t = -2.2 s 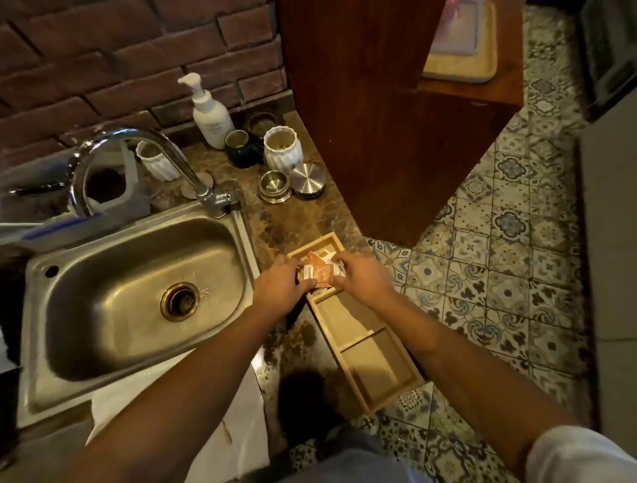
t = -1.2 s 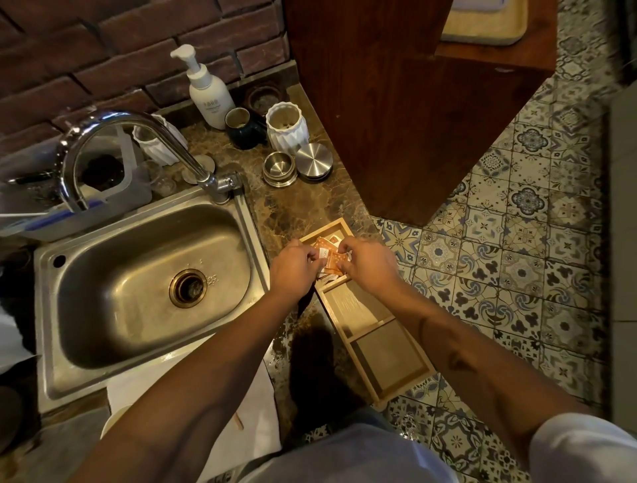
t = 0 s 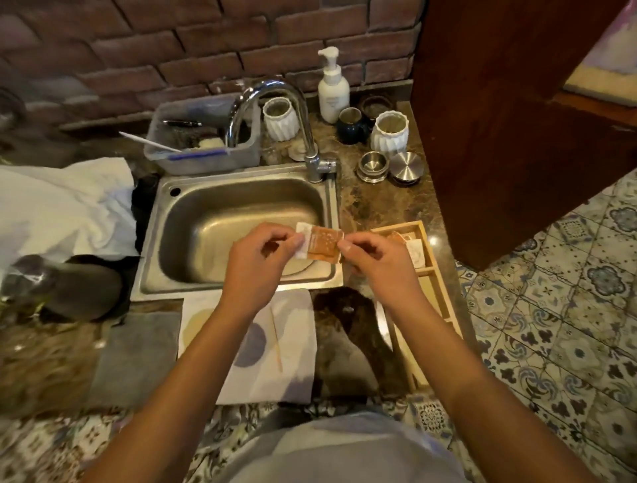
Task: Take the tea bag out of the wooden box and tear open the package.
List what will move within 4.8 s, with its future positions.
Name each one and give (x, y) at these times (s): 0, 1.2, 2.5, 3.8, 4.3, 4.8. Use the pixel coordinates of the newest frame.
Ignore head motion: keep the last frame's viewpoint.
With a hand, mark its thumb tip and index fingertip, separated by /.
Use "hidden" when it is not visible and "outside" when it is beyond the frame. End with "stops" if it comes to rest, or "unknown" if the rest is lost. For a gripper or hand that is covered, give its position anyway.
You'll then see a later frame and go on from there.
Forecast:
orange and white sachet: (320, 243) (163, 355) (141, 340) (150, 349) (157, 355) (150, 358)
left hand: (297, 236)/(299, 238) (149, 340)/(155, 340) (121, 321)/(126, 320) (147, 321)/(157, 328) (152, 336)/(168, 346) (149, 344)/(180, 333)
right hand: (343, 242)/(337, 241) (176, 350)/(177, 341) (159, 332)/(160, 327) (156, 339)/(162, 337) (169, 355)/(138, 337) (147, 379)/(154, 363)

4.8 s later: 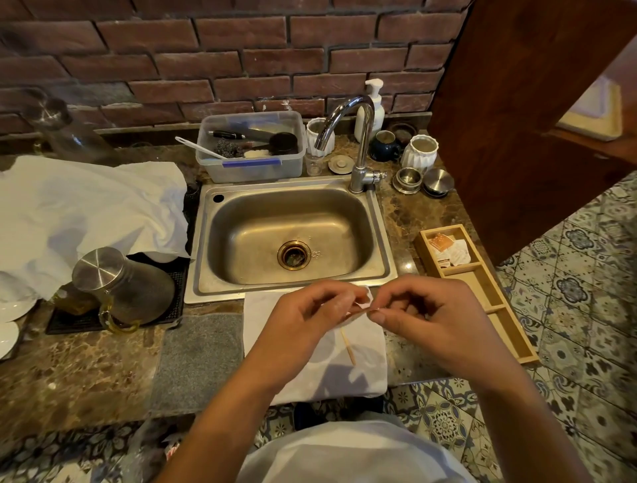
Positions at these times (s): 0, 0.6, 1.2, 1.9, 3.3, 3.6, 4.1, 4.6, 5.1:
orange and white sachet: (356, 307) (357, 328) (359, 327) (358, 329) (349, 321) (346, 325) (340, 328) (338, 299) (341, 311)
left hand: (352, 295)/(364, 290) (359, 308)/(364, 317) (354, 301)/(364, 316) (354, 300)/(366, 312) (352, 300)/(359, 306) (353, 308)/(357, 314) (355, 305)/(360, 314) (352, 298)/(359, 307) (356, 303)/(361, 323)
right hand: (373, 318)/(371, 307) (368, 312)/(365, 306) (368, 306)/(365, 305) (368, 302)/(367, 305) (363, 313)/(366, 309) (365, 318)/(362, 324) (357, 315)/(357, 322) (360, 300)/(362, 309) (362, 314)/(361, 326)

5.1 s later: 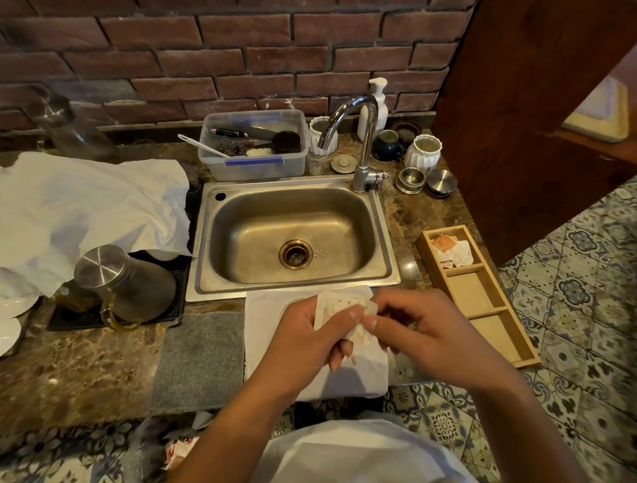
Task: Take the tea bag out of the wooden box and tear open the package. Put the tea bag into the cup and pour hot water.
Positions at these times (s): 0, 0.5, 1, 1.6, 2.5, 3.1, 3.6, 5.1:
orange and white sachet: (343, 313) (330, 308) (335, 300) (331, 307) (325, 311) (316, 304) (331, 320) (369, 286)
small white sachet strip: hidden hidden hidden hidden (351, 318) (408, 280) (413, 295) (407, 304)
left hand: (358, 304)/(363, 324) (344, 299)/(349, 319) (345, 296)/(355, 320) (349, 303)/(355, 329) (347, 326)/(345, 345) (339, 313)/(332, 332) (330, 311)/(365, 337) (365, 279)/(376, 294)
right hand: (365, 315)/(363, 327) (355, 316)/(348, 312) (354, 307)/(356, 326) (352, 324)/(344, 322) (353, 333)/(346, 338) (386, 304)/(380, 316) (400, 310)/(404, 313) (411, 308)/(410, 313)

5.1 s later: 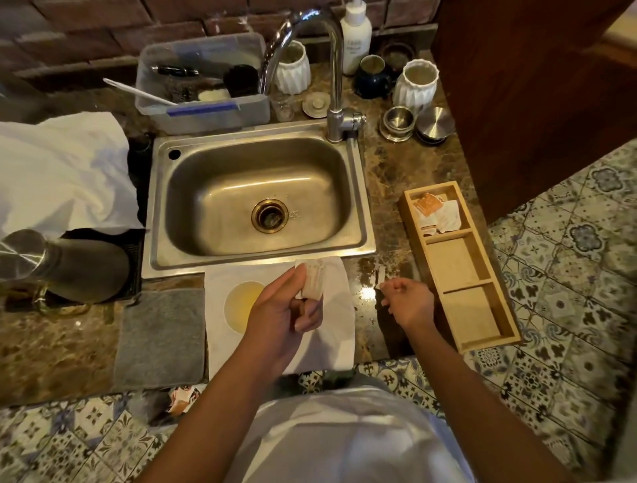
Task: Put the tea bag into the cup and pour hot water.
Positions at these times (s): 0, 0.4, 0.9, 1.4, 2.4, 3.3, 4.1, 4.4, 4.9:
orange and white sachet: (310, 280) (294, 278) (307, 285) (308, 273) (264, 304) (247, 327) stops
left hand: (307, 270)/(317, 290) (291, 267)/(301, 286) (303, 275)/(314, 289) (293, 264)/(310, 262) (252, 303)/(262, 316) (239, 323)/(237, 349) stops
right hand: (384, 282)/(382, 288) (385, 287)/(383, 294) (375, 285)/(372, 284) (321, 308)/(321, 284) (272, 308)/(280, 319) (251, 325)/(262, 348) (257, 322)/(267, 348) (256, 322)/(265, 347) (253, 323)/(262, 349)

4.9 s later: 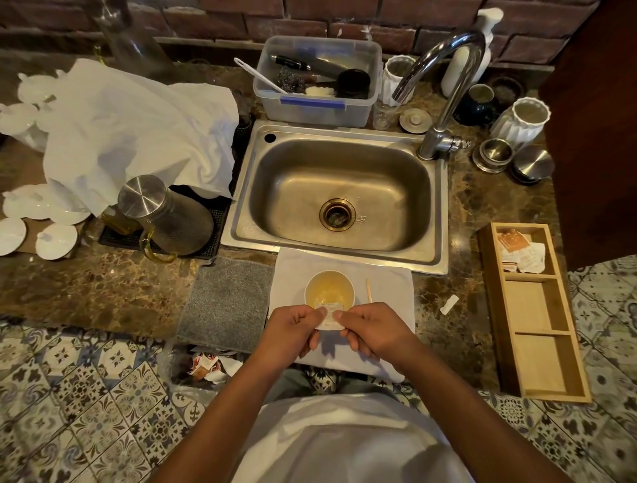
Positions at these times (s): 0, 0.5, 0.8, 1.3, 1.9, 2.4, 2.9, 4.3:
right hand: (334, 311)/(342, 338) (334, 313)/(341, 339) (338, 309)/(346, 335) (338, 309)/(346, 332) (336, 307)/(349, 332) (340, 309)/(348, 324) stops

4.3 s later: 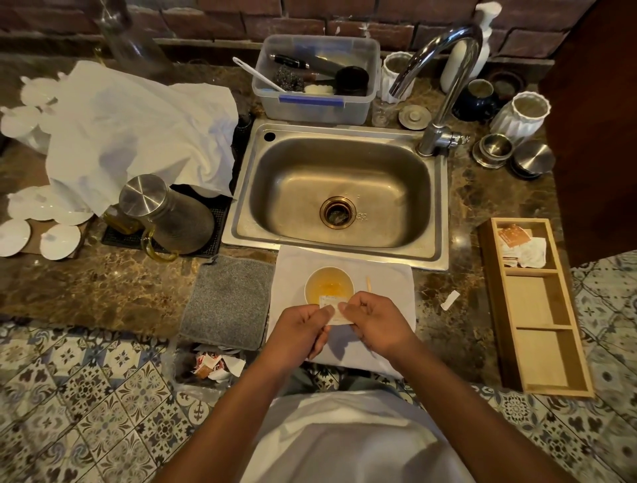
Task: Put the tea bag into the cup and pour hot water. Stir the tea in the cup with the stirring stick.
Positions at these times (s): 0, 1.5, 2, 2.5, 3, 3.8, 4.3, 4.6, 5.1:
orange and white sachet: (335, 309) (439, 327) (437, 327) (433, 325) (434, 321) (434, 319) (448, 320) stops
left hand: (331, 307)/(327, 333) (443, 326)/(435, 337) (445, 323)/(444, 333) (442, 324)/(437, 326) (443, 324)/(437, 319) (410, 319)/(405, 328) (345, 312)/(355, 342) (308, 307)/(320, 336) (314, 303)/(316, 324)
right hand: (340, 303)/(346, 319) (457, 338)/(454, 351) (459, 335)/(458, 349) (457, 330)/(457, 344) (457, 329)/(461, 340) (450, 312)/(450, 311) (392, 306)/(396, 302) (368, 322)/(376, 317) (368, 321)/(379, 317)

